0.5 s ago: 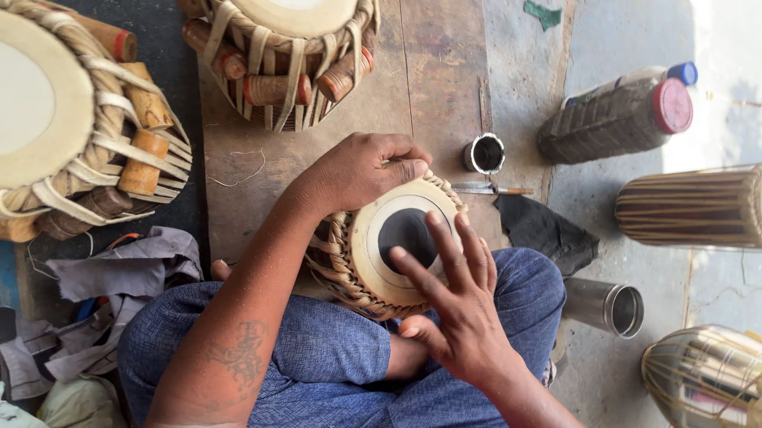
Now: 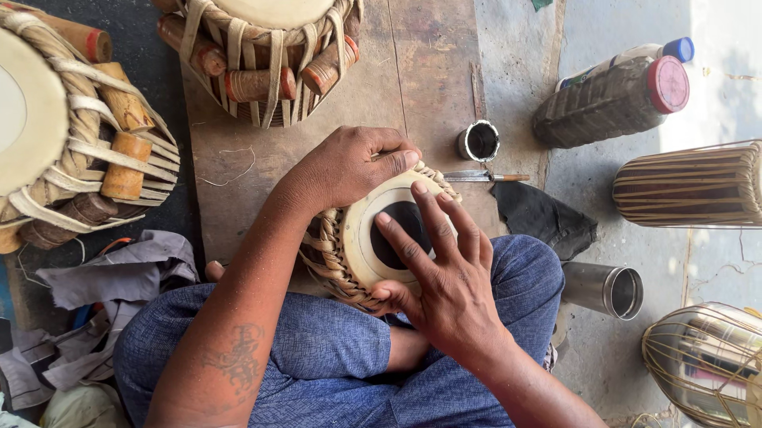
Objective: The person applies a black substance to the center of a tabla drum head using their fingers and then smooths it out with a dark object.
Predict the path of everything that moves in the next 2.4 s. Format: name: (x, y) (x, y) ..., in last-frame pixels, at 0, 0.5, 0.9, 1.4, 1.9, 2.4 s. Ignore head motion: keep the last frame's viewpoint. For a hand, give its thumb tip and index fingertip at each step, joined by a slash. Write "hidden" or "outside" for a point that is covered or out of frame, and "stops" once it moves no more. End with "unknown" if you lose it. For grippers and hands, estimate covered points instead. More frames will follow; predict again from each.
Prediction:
left hand: (415, 159)/(412, 156) (413, 157)/(404, 158) (409, 153)/(381, 124) (416, 158)/(415, 150) stops
right hand: (371, 295)/(381, 222) (387, 285)/(411, 213) (423, 271)/(434, 206) (391, 291)/(392, 222) (382, 305)/(384, 233) (379, 327)/(385, 248)

